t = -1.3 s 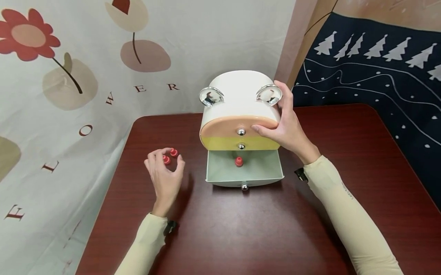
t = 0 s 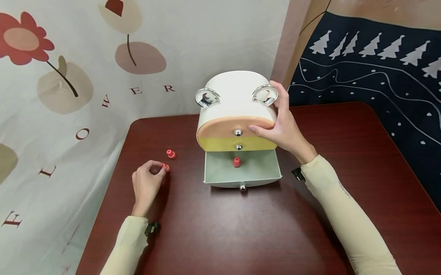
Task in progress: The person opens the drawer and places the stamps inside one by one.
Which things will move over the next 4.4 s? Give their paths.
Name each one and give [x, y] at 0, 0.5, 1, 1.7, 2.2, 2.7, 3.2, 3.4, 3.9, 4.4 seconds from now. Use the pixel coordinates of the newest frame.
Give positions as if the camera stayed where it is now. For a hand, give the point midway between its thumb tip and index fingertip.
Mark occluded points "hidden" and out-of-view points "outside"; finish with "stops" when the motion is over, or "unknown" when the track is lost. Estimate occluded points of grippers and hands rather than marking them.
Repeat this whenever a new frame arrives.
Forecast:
small red stamp: [166, 168] [172, 173] [191, 167] [234, 167] [246, 170] [247, 168] stops
left hand: [159, 167] [164, 170] [183, 166] [227, 168] [242, 170] [243, 169] [242, 168] [242, 169] [230, 169] [184, 155]

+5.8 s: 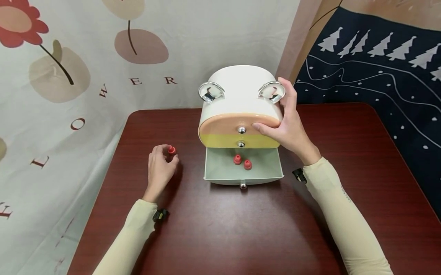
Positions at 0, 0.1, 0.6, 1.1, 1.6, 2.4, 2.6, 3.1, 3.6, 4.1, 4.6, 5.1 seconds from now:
small red stamp: [172, 150] [174, 152] [179, 160] [185, 159] [202, 160] [235, 169] [237, 170] [239, 169] [237, 168] [237, 168] [239, 162] hidden
pale green drawer with silver knob: [243, 167] [243, 167] [243, 167] [243, 167] [243, 167] [243, 167] [243, 167] [243, 167] [243, 167] [244, 167] [244, 162] [241, 154]
left hand: [167, 153] [168, 154] [172, 159] [176, 159] [192, 160] [229, 168] [231, 169] [233, 170] [233, 182] [237, 191] [238, 179] [236, 162]

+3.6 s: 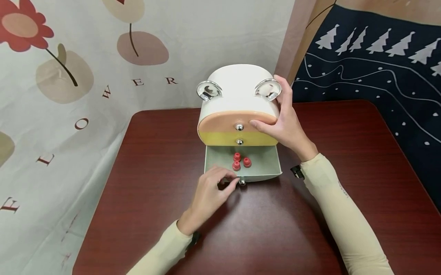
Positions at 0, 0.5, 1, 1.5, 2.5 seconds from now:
pale green drawer with silver knob: [243, 164] [243, 164] [243, 160] [240, 152] [241, 148]
left hand: [231, 179] [236, 188] [237, 177] [235, 160] [232, 153]

